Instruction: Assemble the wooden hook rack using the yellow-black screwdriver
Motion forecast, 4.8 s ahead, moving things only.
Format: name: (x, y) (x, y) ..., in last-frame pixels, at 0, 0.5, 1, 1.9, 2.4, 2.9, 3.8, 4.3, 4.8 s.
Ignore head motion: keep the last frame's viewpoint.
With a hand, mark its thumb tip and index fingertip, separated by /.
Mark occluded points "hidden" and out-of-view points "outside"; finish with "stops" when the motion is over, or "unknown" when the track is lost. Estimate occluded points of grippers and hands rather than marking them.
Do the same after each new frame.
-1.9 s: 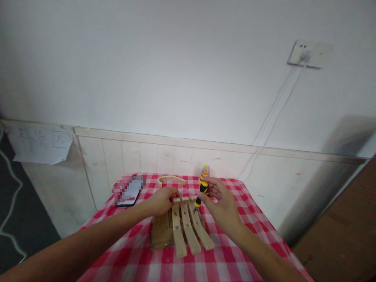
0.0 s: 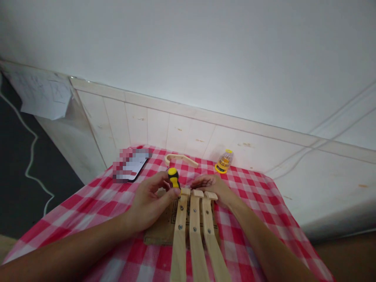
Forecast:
yellow-black screwdriver: (175, 180) (175, 183) (178, 186) (179, 185) (182, 184) (187, 188) (181, 188) stops
left hand: (180, 187)/(179, 186) (180, 191)/(178, 189) (180, 195)/(179, 170) (180, 196)/(180, 170) (183, 188)/(185, 172) (194, 186)/(192, 184) (185, 188)/(186, 178) (181, 185)/(184, 176) (183, 190)/(185, 177)

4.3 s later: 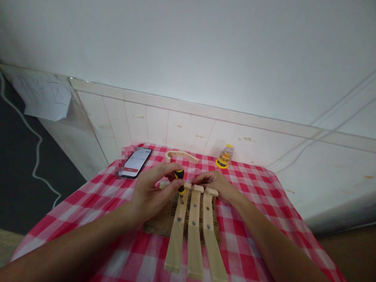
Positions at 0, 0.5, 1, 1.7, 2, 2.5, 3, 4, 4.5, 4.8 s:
left hand: (181, 179)/(183, 170) (183, 184)/(184, 171) (183, 184)/(185, 172) (180, 184)/(185, 171) (182, 186)/(183, 169) (183, 186)/(184, 171) (181, 185)/(183, 168) (184, 189)/(183, 168) (181, 184)/(182, 170) (180, 184)/(182, 168)

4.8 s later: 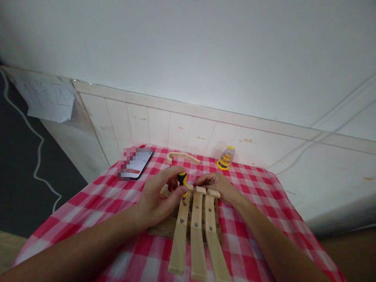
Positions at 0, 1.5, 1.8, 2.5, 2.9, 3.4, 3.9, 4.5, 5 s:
yellow-black screwdriver: (183, 182) (183, 181) (183, 182) (182, 181) (177, 194) (179, 201) (181, 203) (183, 205) (184, 205)
left hand: (183, 186)/(185, 170) (184, 185)/(187, 171) (183, 185)/(187, 171) (183, 188)/(184, 170) (177, 198)/(178, 179) (177, 209)/(177, 187) (182, 210)/(185, 190) (184, 214)/(189, 194) (180, 212)/(188, 195)

